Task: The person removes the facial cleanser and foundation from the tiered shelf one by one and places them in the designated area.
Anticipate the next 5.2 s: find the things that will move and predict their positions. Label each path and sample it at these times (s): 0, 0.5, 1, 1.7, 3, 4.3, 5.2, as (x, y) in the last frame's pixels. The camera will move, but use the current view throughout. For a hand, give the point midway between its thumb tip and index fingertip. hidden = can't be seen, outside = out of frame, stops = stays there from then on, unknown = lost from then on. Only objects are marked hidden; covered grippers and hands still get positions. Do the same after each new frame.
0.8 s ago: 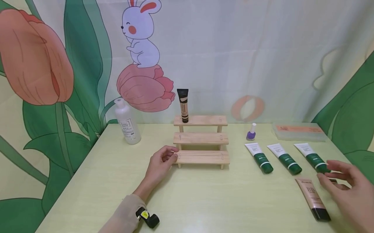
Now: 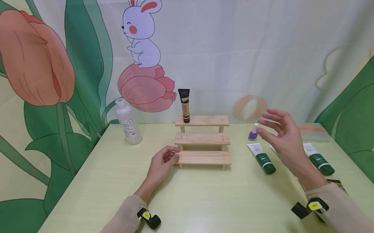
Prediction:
slim black and beige foundation tube: (185, 106) (185, 106) (185, 106) (185, 106) (187, 106) (258, 96) (288, 162)
right hand: (256, 120) (229, 110) (209, 104) (194, 103) (186, 104) (253, 96) (281, 156)

